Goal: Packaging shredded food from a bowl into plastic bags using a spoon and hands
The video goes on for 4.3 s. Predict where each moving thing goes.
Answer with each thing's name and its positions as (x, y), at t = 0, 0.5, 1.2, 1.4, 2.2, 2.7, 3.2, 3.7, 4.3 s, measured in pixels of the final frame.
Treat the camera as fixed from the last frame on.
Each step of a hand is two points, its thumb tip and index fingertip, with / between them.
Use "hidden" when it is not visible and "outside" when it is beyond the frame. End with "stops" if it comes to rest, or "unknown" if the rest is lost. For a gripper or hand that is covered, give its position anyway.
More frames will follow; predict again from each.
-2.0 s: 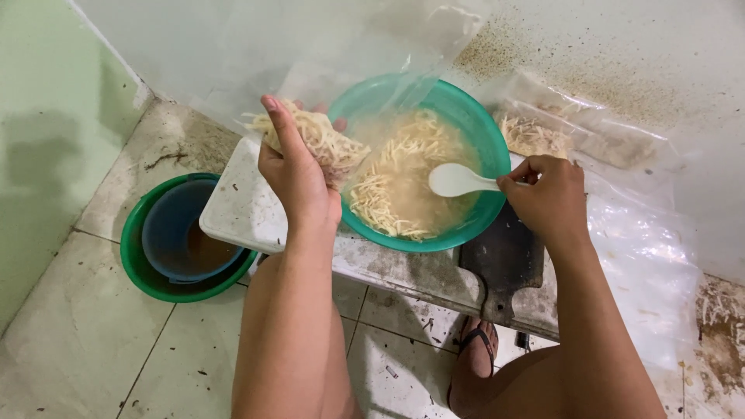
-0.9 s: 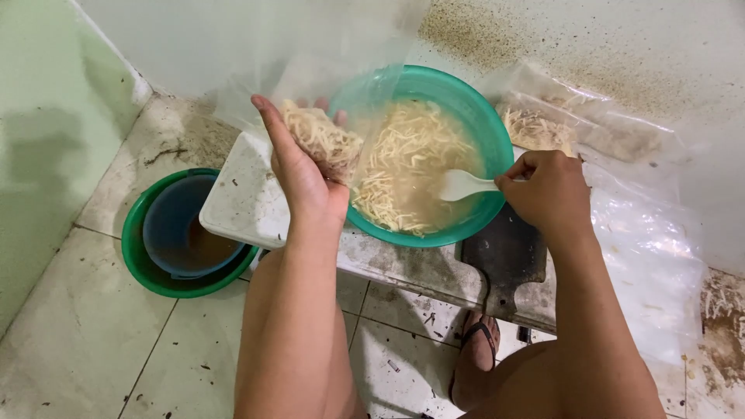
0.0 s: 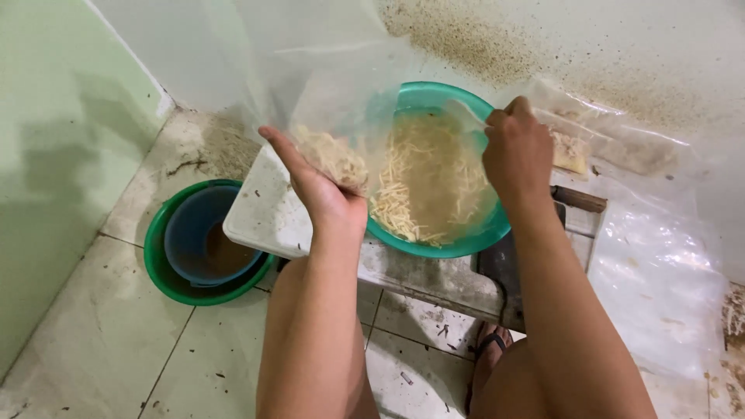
white plastic spoon: (473, 121) (424, 147) (473, 197) (460, 211) (491, 133) (469, 147) (451, 184) (495, 129) (441, 165)
clear plastic bag of shredded food: (320, 102) (259, 92) (251, 97) (250, 98) (218, 121) (218, 121) (213, 118) (231, 113) (240, 112)
left hand: (259, 120)/(298, 120) (243, 131)/(285, 112) (275, 145)/(310, 135) (280, 150)/(313, 137) (267, 150)/(301, 137) (270, 151)/(307, 135) (270, 145)/(297, 121) (283, 139)/(308, 120) (277, 143)/(319, 131)
right hand: (493, 133)/(493, 131) (444, 156)/(446, 155) (501, 196)/(509, 194) (490, 203)/(499, 199) (518, 139)/(520, 148) (490, 154)/(488, 157) (474, 185)/(478, 189) (526, 133)/(520, 129) (466, 164)/(462, 159)

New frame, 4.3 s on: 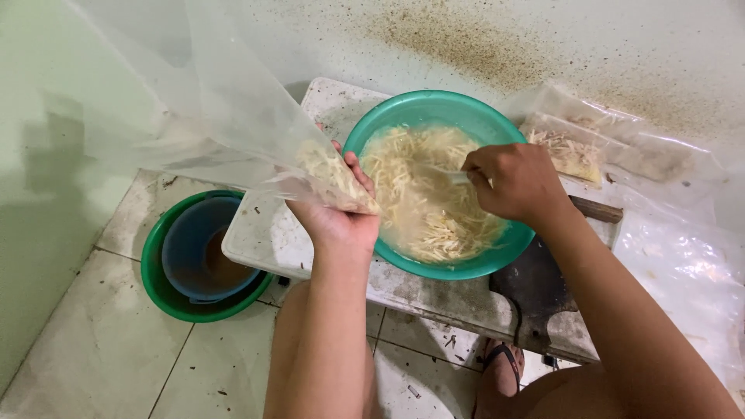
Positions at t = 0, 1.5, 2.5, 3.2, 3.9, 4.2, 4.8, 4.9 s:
white plastic spoon: (449, 176) (470, 192) (486, 193) (504, 198) (503, 217) (504, 212) (506, 206) (504, 217)
clear plastic bag of shredded food: (236, 128) (233, 136) (250, 126) (256, 126) (277, 123) (265, 127) stops
left hand: (277, 160)/(321, 144) (286, 165)/(324, 136) (289, 167)/(330, 151) (296, 165)/(337, 152) (317, 167)/(350, 161) (313, 169)/(346, 162) (317, 172)/(351, 166) (318, 172)/(352, 167)
right hand: (476, 174)/(471, 169) (492, 194)/(488, 196) (521, 193)/(516, 194) (537, 194)/(533, 194) (532, 206)/(533, 211) (537, 200)/(534, 203) (548, 200)/(539, 203) (540, 204)/(528, 207)

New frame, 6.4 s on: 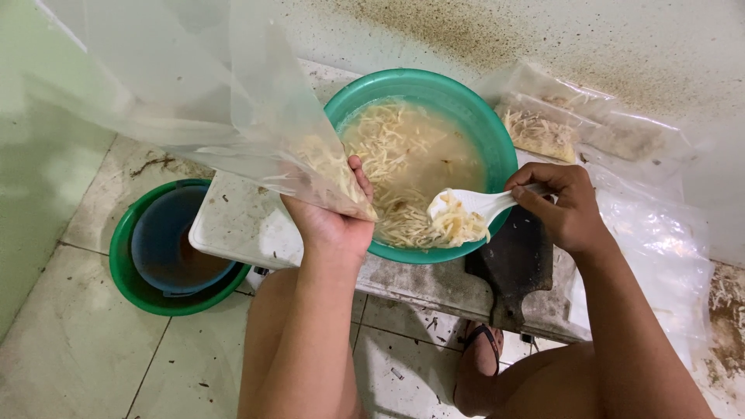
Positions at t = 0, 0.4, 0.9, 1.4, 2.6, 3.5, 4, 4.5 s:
white plastic spoon: (488, 205) (480, 208) (471, 209) (463, 213) (475, 184) (504, 205) (499, 205) (491, 209)
clear plastic bag of shredded food: (233, 116) (237, 113) (239, 111) (241, 111) (326, 93) (299, 100) (297, 101) (305, 105)
left hand: (283, 157)/(323, 149) (284, 154)/(325, 147) (285, 157)/(326, 148) (287, 155)/(328, 148) (275, 133)/(309, 105) (281, 137)/(310, 112) (287, 138)/(315, 115) (292, 142)/(319, 120)
right hand: (517, 190)/(505, 196) (508, 190)/(500, 195) (491, 194)/(489, 193) (489, 198)/(481, 195) (560, 174)/(530, 178) (586, 170)/(567, 187) (578, 168)/(550, 188) (563, 165)/(533, 186)

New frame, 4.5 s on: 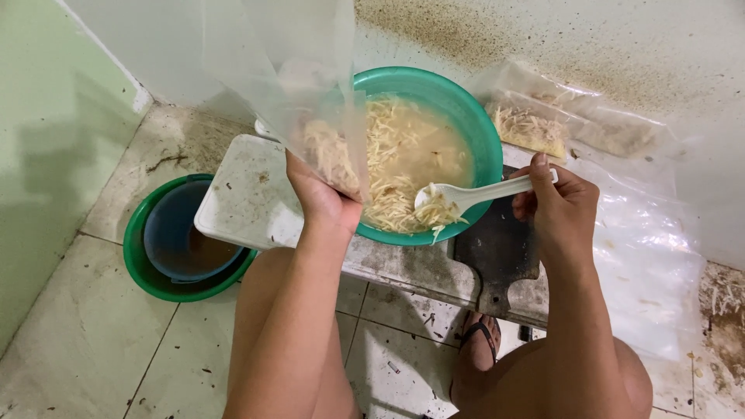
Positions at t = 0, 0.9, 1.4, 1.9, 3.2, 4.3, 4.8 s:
white plastic spoon: (473, 196) (461, 181) (485, 171) (486, 200) (465, 197) (539, 85) (593, 91)
clear plastic bag of shredded food: (298, 95) (307, 97) (313, 93) (317, 96) (315, 93) (329, 86) (425, 145)
left hand: (285, 128)/(312, 111) (286, 132)/(312, 114) (284, 132)/(311, 112) (286, 136)/(313, 117) (289, 139)/(315, 120) (270, 119)/(301, 96) (332, 138)/(321, 126)
right hand: (538, 152)/(512, 174) (536, 158)/(517, 172) (566, 147)/(542, 164) (554, 154)/(543, 170) (526, 152)/(503, 174) (650, 49)/(624, 72) unknown

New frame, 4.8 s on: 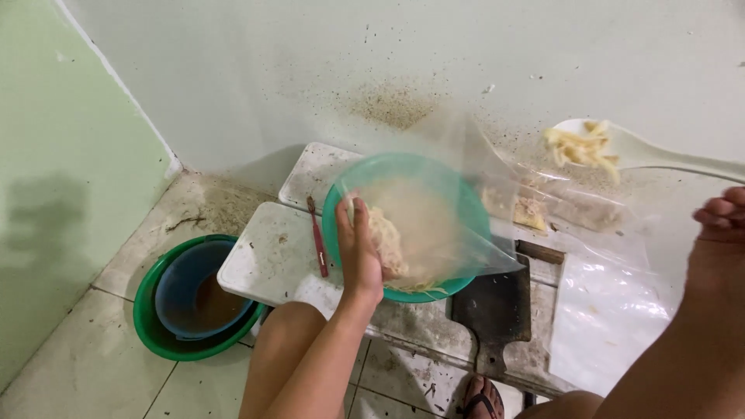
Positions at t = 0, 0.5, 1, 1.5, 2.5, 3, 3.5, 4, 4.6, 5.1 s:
white plastic spoon: (556, 175) (602, 183) (476, 202) (448, 217) (460, 217) (470, 221) (471, 227) (474, 226) (489, 221) (470, 235)
clear plastic bag of shredded food: (428, 212) (440, 224) (459, 225) (450, 226) (452, 224) (459, 226) (465, 228) (470, 235) (468, 231) (458, 226)
left hand: (357, 204)/(344, 194) (367, 211)/(362, 194) (367, 218)/(372, 210) (369, 218)/(393, 218) (375, 220)/(375, 210) (378, 220)/(379, 209) (379, 218)/(382, 207) (383, 219)/(393, 227) (382, 219)/(403, 228) (376, 219)/(395, 229)

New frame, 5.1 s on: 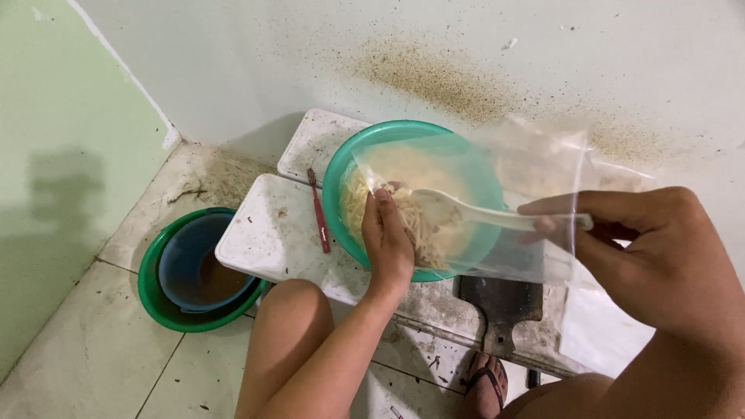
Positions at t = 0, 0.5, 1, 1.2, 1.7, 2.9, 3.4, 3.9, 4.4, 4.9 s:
white plastic spoon: (487, 216) (481, 216) (509, 220) (480, 231) (560, 216) (539, 184) (529, 186) (510, 191) (495, 194) (509, 194)
clear plastic bag of shredded food: (471, 205) (464, 203) (472, 198) (463, 197) (501, 203) (457, 172) (447, 158) (401, 136) (425, 146) (444, 166)
left hand: (381, 197)/(402, 207) (379, 198)/(379, 182) (377, 194)/(376, 183) (375, 192)/(375, 184) (419, 189)/(422, 183) (376, 179)/(386, 174) (369, 179)/(373, 175) (333, 176)/(362, 168) (360, 173)/(374, 169) (389, 176)/(375, 184)
right hand: (553, 220)/(537, 207) (557, 211)/(541, 203) (574, 205)/(558, 203) (543, 217)/(527, 220) (650, 214)/(624, 206) (632, 169)/(609, 168) (617, 163)/(596, 167) unknown

